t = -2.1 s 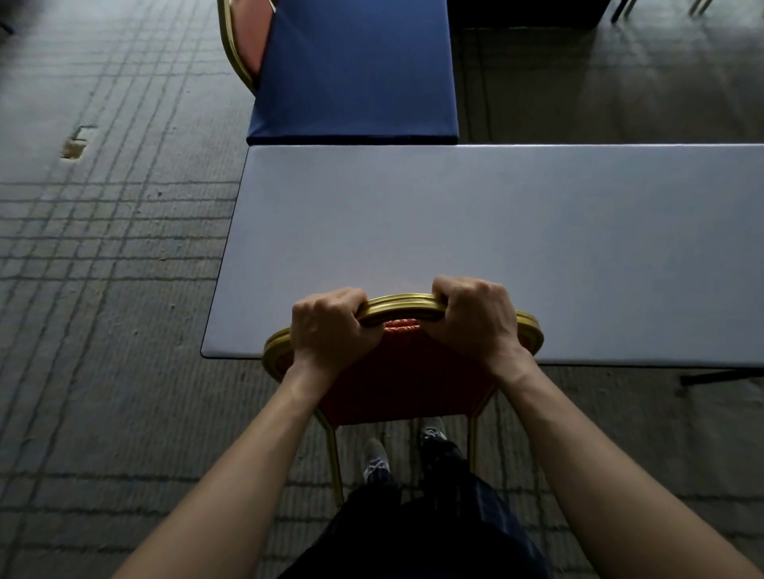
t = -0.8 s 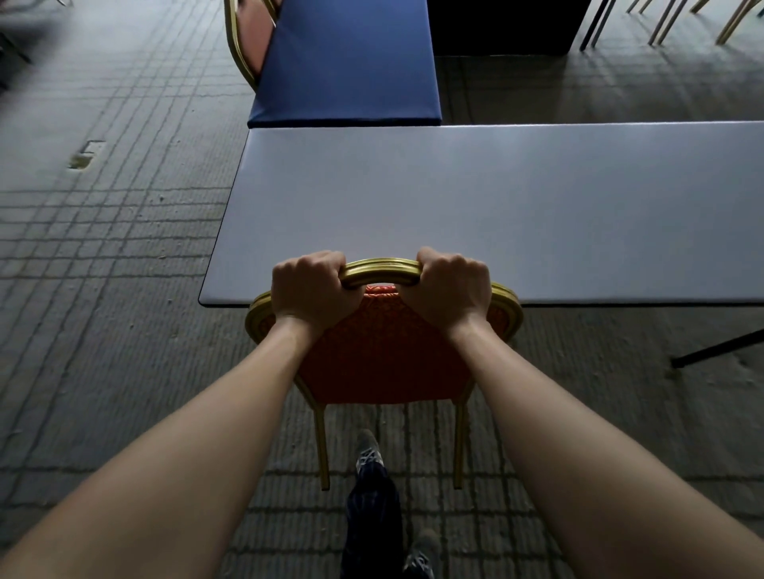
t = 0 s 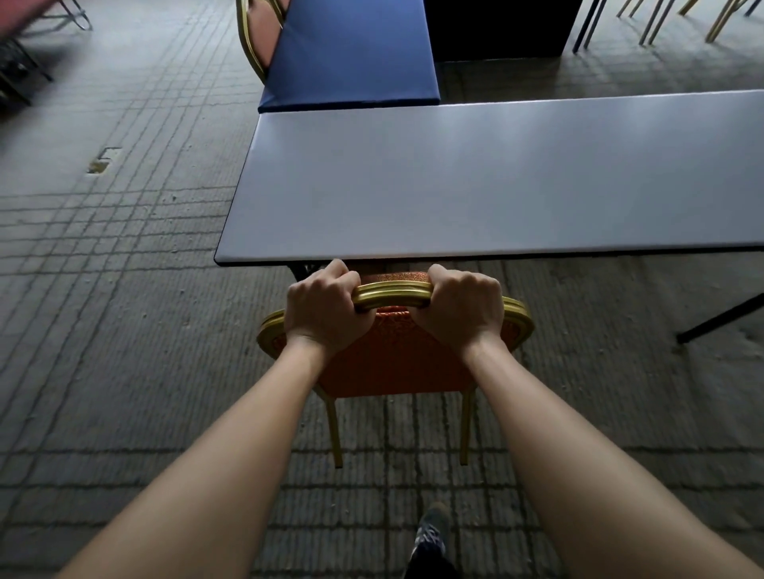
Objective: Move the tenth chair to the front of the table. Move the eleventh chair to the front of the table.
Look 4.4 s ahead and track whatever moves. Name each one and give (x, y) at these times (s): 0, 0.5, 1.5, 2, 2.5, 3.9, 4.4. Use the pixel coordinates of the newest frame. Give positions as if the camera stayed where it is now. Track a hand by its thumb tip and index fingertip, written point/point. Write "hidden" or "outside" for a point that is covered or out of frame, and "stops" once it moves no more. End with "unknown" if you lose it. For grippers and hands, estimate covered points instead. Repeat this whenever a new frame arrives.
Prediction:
orange banquet chair with gold frame: (396, 356) (397, 428) (402, 518) (398, 460) (390, 371) (385, 253) (338, 252)
left hand: (367, 298)/(353, 300) (381, 407)/(359, 418) (354, 509)/(330, 497) (357, 436)/(381, 455) (364, 364)/(375, 370) (360, 228)/(375, 243) (387, 195)/(423, 233)
right hand: (420, 295)/(438, 298) (429, 400)/(443, 410) (432, 519)/(476, 499) (429, 442)/(418, 447) (419, 363)/(409, 368) (408, 227)/(397, 243) (459, 208)/(432, 229)

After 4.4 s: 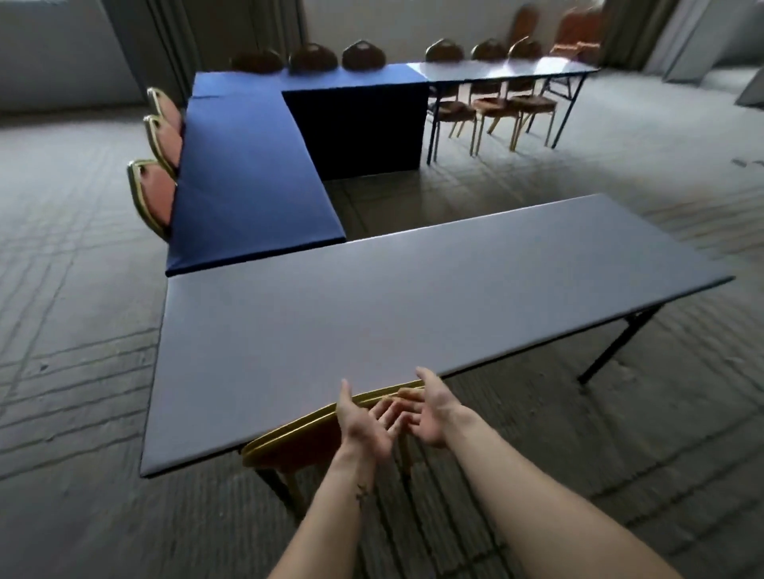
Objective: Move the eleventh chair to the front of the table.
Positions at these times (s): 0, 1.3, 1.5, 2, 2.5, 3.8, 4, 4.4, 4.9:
left hand: (351, 377)/(386, 396) outside outside outside outside outside outside outside outside
right hand: (414, 369)/(396, 394) outside outside outside outside outside outside outside outside

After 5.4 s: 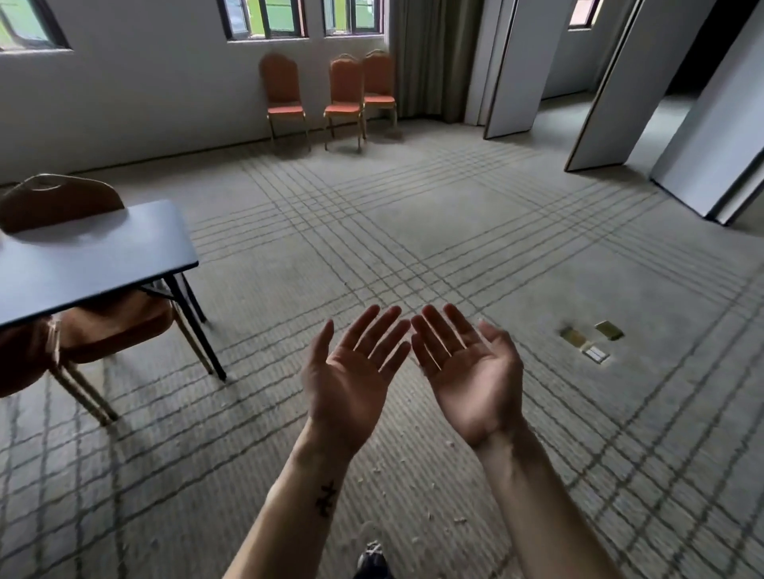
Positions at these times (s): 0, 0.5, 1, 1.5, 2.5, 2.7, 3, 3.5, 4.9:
left hand: (340, 321)/(383, 313) (361, 178)/(386, 181) (346, 114)/(361, 117) (311, 82)/(325, 84) (281, 60)/(290, 63) (269, 54)/(278, 56) (257, 47)/(266, 49) (239, 41)/(247, 45) (218, 29)/(224, 32)
right hand: (474, 325)/(441, 313) (438, 184)/(421, 183) (399, 115)/(386, 116) (353, 84)/(344, 85) (310, 62)/(304, 61) (299, 52)/(292, 53) (285, 47)/(279, 47) (262, 41)/(257, 41) (238, 32)/(234, 32)

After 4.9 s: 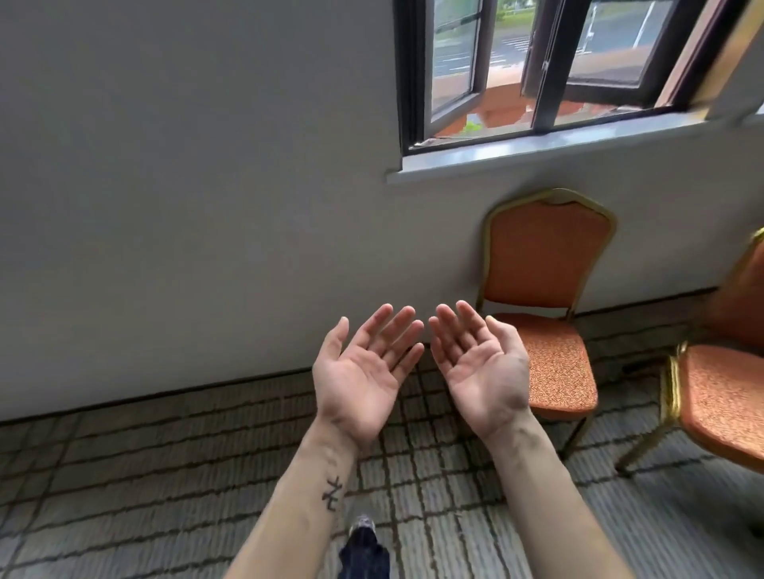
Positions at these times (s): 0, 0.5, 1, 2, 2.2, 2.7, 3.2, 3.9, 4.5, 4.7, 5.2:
orange banquet chair with gold frame: (537, 313) (537, 313) (537, 313) (537, 313) (537, 313) (535, 327) (530, 360) (560, 399) (611, 458) (613, 480) (604, 530)
left hand: (351, 319)/(389, 315) (418, 183)/(442, 190) (471, 149)/(489, 158) (547, 168)/(557, 176) (549, 168)/(559, 174) (579, 168)/(589, 174) (622, 217)/(642, 219) (733, 271)/(713, 280) outside outside outside
right hand: (484, 321)/(454, 308) (496, 200)/(479, 196) (539, 175)/(527, 173) (563, 183)/(560, 183) (564, 183)/(562, 182) (577, 185)/(571, 183) (608, 215)/(612, 220) (703, 263)/(710, 280) outside outside outside

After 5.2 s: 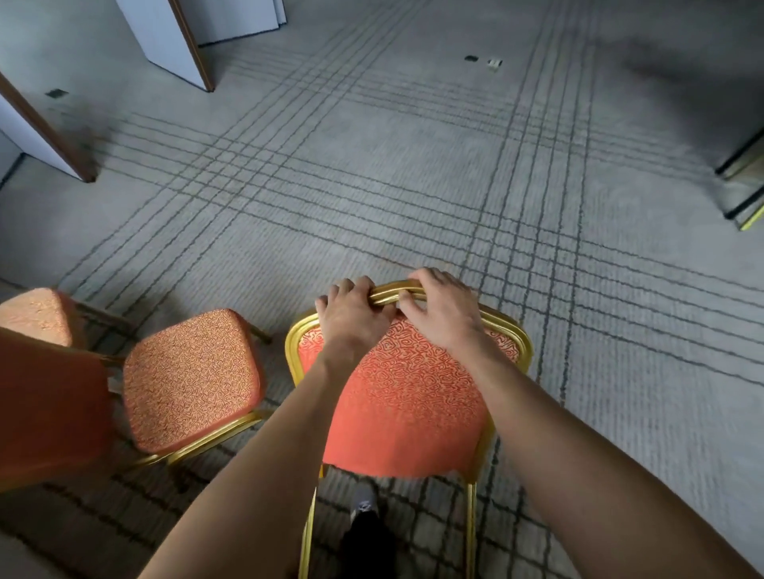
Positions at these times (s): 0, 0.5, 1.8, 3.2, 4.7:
orange banquet chair with gold frame: (406, 394) (406, 371) (489, 168) (565, 25) outside
left hand: (394, 304)/(372, 298) (396, 281)/(379, 284) (493, 116)/(479, 109) outside outside
right hand: (402, 290)/(412, 282) (426, 279)/(441, 273) (530, 113)/(538, 120) outside outside

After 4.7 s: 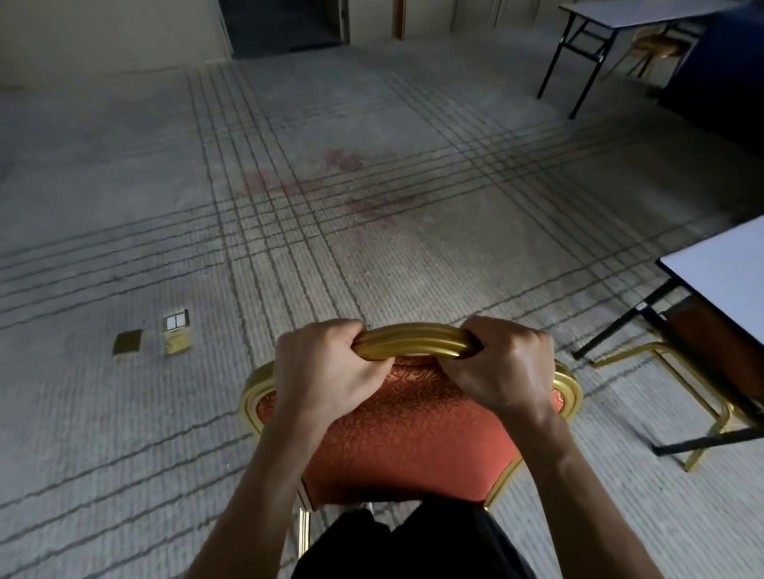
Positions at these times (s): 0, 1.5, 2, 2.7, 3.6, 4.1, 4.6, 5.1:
orange banquet chair with gold frame: (408, 439) (454, 59) (484, 28) outside outside outside outside outside
left hand: (384, 351)/(345, 362) (452, 41)/(437, 39) (481, 14)/(470, 6) outside outside outside outside outside
right hand: (452, 345)/(472, 356) (477, 40)/(482, 45) (501, 13)/(506, 18) outside outside outside outside outside

